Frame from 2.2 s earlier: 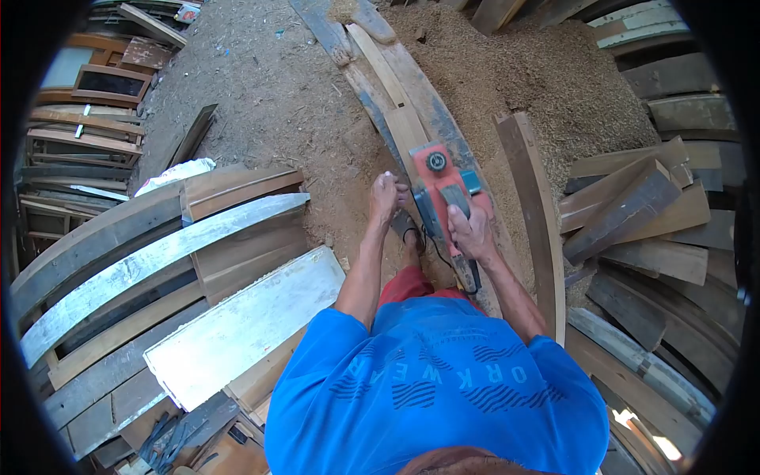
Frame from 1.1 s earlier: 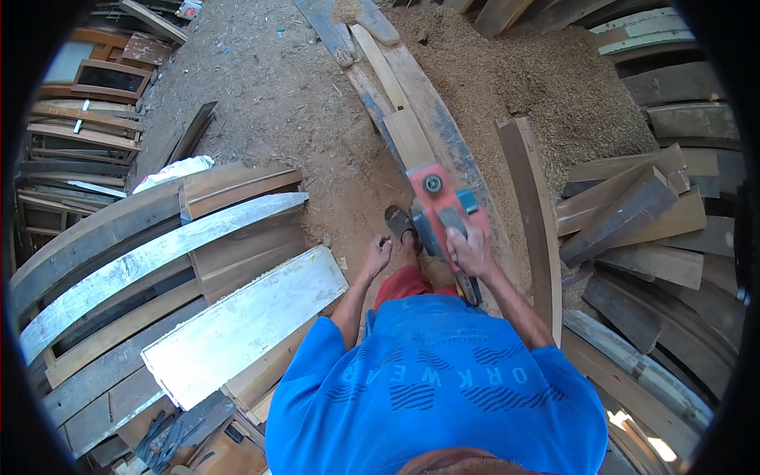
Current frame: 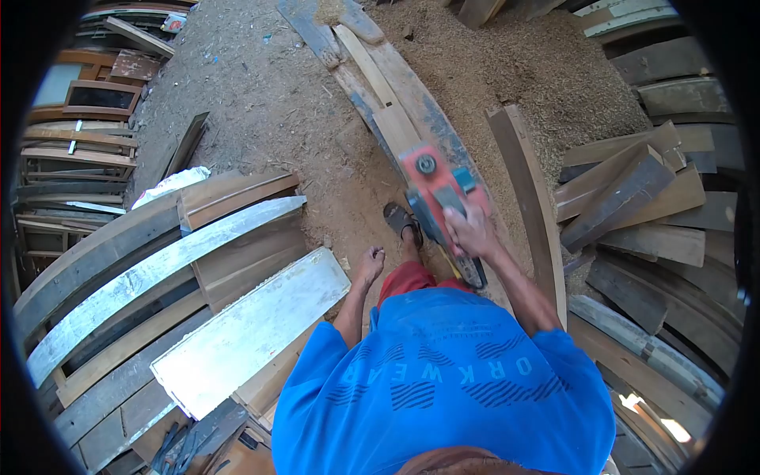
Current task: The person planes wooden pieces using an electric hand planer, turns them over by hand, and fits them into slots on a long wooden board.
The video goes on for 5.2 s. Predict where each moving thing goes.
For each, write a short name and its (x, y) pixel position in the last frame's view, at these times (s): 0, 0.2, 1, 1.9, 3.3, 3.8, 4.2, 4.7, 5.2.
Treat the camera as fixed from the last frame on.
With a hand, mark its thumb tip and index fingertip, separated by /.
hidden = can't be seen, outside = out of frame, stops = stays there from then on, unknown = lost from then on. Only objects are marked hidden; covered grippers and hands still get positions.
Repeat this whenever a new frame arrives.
red electric hand planer: (443, 198) (446, 214) (419, 139) (397, 105) (413, 144) (424, 194) (391, 118) (465, 173) (470, 203)
short wide wooden block: (400, 135) (400, 135) (400, 135) (400, 135) (400, 135) (400, 135) (400, 135) (400, 135) (394, 164)
left hand: (382, 250)/(380, 248) (390, 251)/(389, 250) (372, 261)/(371, 261) (367, 258)/(367, 259) (364, 268)/(365, 272) (380, 263)/(380, 268) (369, 267)/(370, 274) (394, 188)/(387, 188) (396, 204)/(390, 191)
right hand: (446, 210)/(445, 211) (447, 224)/(450, 224) (418, 140)/(420, 158) (387, 95)/(396, 111) (405, 148)/(411, 166) (415, 205)/(421, 205) (374, 110)/(390, 130) (462, 186)/(460, 193) (470, 219)/(471, 226)

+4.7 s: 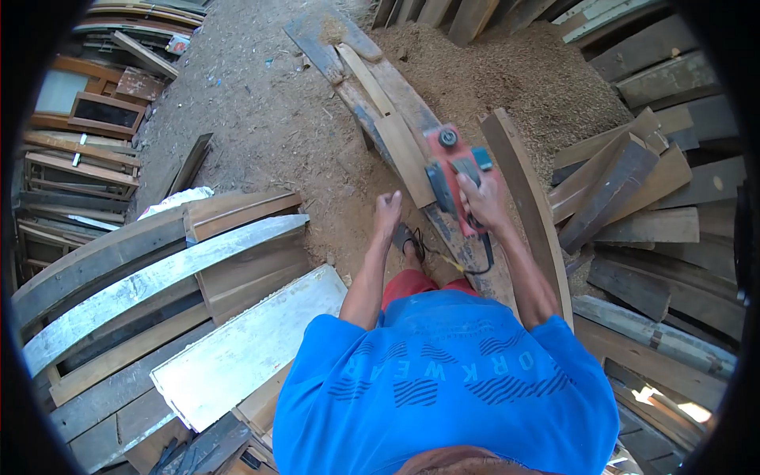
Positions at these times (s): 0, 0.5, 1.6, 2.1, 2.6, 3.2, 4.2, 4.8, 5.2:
red electric hand planer: (462, 175) (468, 204) (469, 215) stops
short wide wooden block: (406, 157) (407, 172) (570, 419) (579, 452) (569, 466) (602, 427) (600, 421) (626, 437) (632, 431)
left hand: (396, 195)/(388, 196) (400, 201)/(394, 189) (451, 289)/(488, 282) (533, 344)/(524, 363) (542, 402)/(544, 394) (563, 366)/(577, 359) (563, 367)/(576, 360) (596, 383)/(592, 385) (598, 360)/(603, 374)
right hand: (459, 175)/(458, 184) (469, 209)/(470, 218) (518, 267)/(503, 244) (569, 372)/(561, 349) (561, 420)/(568, 414) (576, 405)/(583, 397) (571, 402)/(577, 399) (621, 410)/(621, 401) outside

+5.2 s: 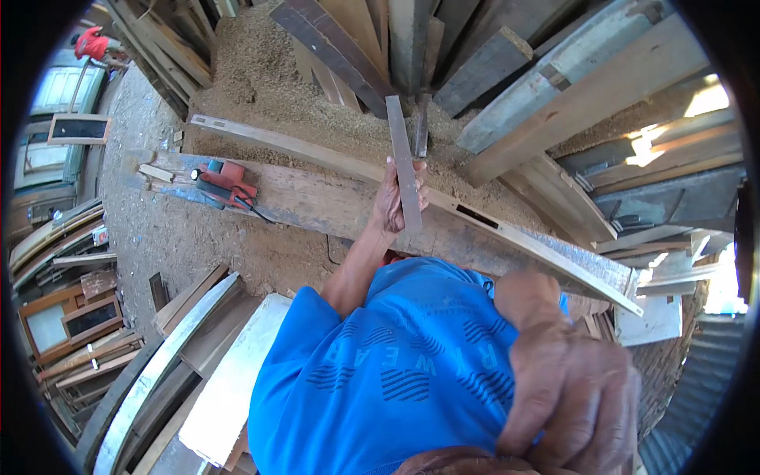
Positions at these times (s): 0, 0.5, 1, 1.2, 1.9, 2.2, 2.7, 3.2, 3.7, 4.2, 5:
short wide wooden block: (404, 164) (429, 175) (493, 195) (503, 213) (497, 218) (498, 216) (476, 174) (419, 169) (257, 203) (169, 241) (164, 236)
left hand: (388, 159)/(424, 164) (417, 170)/(437, 182) (437, 179)/(441, 161) (445, 202)/(454, 184) (450, 216)/(456, 195) (454, 216)/(456, 186) (466, 204)/(458, 188) (413, 194)/(419, 188) (262, 217)/(284, 199) (203, 236)/(220, 224) (186, 239)/(196, 233)
right hand: outside (463, 182)/(448, 151) (504, 219)/(512, 207) (510, 229)/(517, 218) (503, 235)/(510, 226) (504, 230)/(512, 220) (482, 163)/(466, 170) (441, 148)/(414, 157) (303, 161)/(286, 176) (219, 205)/(218, 211) (222, 197)/(226, 182)

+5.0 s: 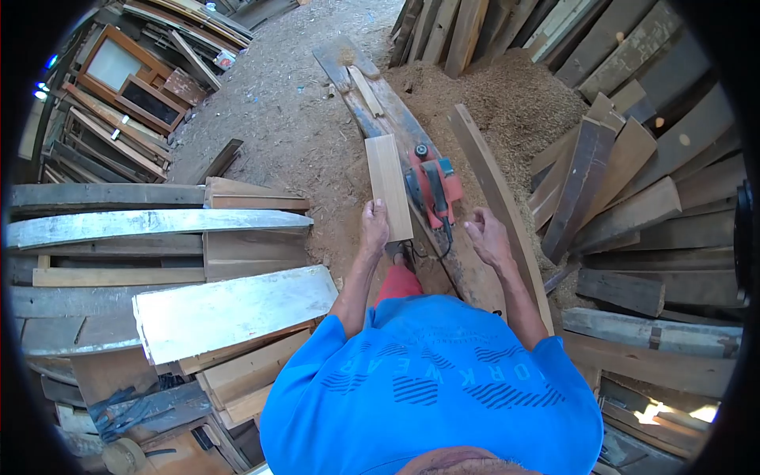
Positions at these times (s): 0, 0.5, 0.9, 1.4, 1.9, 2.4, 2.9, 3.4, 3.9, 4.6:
red electric hand planer: (432, 185) (434, 182) (444, 174) (418, 175) (398, 154) (385, 126) (401, 160) (385, 125) (414, 165) (402, 156)
short wide wooden block: (388, 188) (375, 140) (379, 127) (373, 106) stops
left hand: (379, 199)/(386, 201) (377, 164)/(379, 165) (393, 168)/(376, 157) (391, 186)/(386, 168) (371, 264)/(366, 264) (366, 259)/(364, 260) (375, 267)/(373, 269) (365, 255)/(365, 257) (376, 261)/(375, 263) (371, 270)/(370, 273)
right hand: (468, 225)/(475, 213) (420, 183)/(425, 180) (426, 172)/(433, 172) (409, 164)/(416, 178) (386, 144)/(394, 151) (375, 114)/(378, 127) (391, 150)/(396, 160) (376, 113)/(381, 127) (404, 154)/(412, 164) (391, 146)/(398, 151)

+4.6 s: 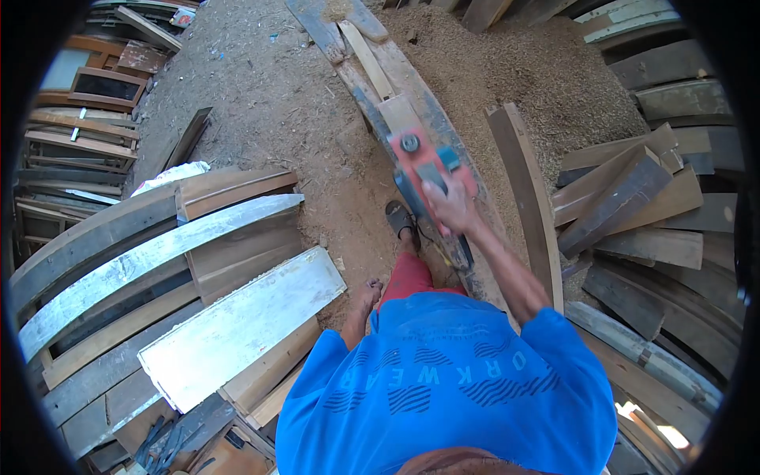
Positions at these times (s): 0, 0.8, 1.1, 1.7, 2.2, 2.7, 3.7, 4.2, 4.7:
red electric hand planer: (430, 176) (399, 107) (455, 199) (401, 100) (448, 199) (488, 208) (502, 220) (503, 207) (503, 207)
short wide wooden block: (399, 116) (399, 116) (399, 116) (399, 116) (399, 116) (416, 143) (423, 153) stops
left hand: (382, 281)/(380, 282) (369, 272)/(371, 273) (385, 274)/(385, 273) (379, 269)/(379, 269) (377, 266)/(375, 266) (404, 90)/(386, 75) (393, 89)/(368, 83) (382, 86)/(357, 82) (391, 79)/(361, 64)
right hand: (424, 185)/(429, 182) (393, 102)/(399, 122) (454, 208)/(456, 207) (393, 92)/(403, 108) (449, 208)/(451, 219) (491, 226)/(490, 231) (503, 234)/(502, 239) (506, 221)/(502, 225) (505, 221)/(501, 223)

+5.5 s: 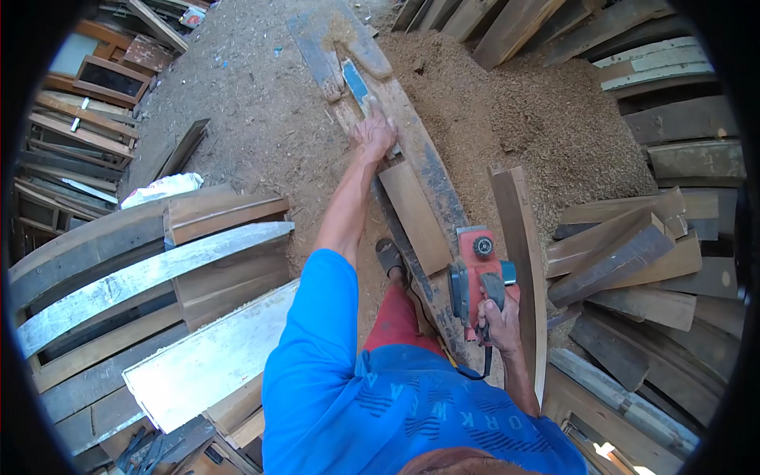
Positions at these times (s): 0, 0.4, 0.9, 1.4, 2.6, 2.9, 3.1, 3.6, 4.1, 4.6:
red electric hand planer: (484, 281) (485, 283) (491, 291) (441, 296) (445, 281) (409, 178) (402, 154) (434, 292) (409, 189) (485, 293)
left hand: (392, 121)/(368, 99) (377, 133)/(348, 116) (427, 271)/(434, 233) (367, 284)/(352, 270) (372, 327)/(371, 324) (365, 318)/(363, 315) (351, 315)/(350, 312) (367, 332)/(367, 334) (342, 296)/(330, 289) (435, 212)/(394, 185)
right hand: (487, 298)/(482, 293) (489, 305)/(483, 302) (492, 312)/(490, 312) (439, 319)/(442, 309) (443, 298)/(445, 296) (403, 172)/(410, 185) (394, 141)/(399, 158) (430, 309)/(436, 301) (408, 189)/(407, 201) (482, 307)/(479, 305)

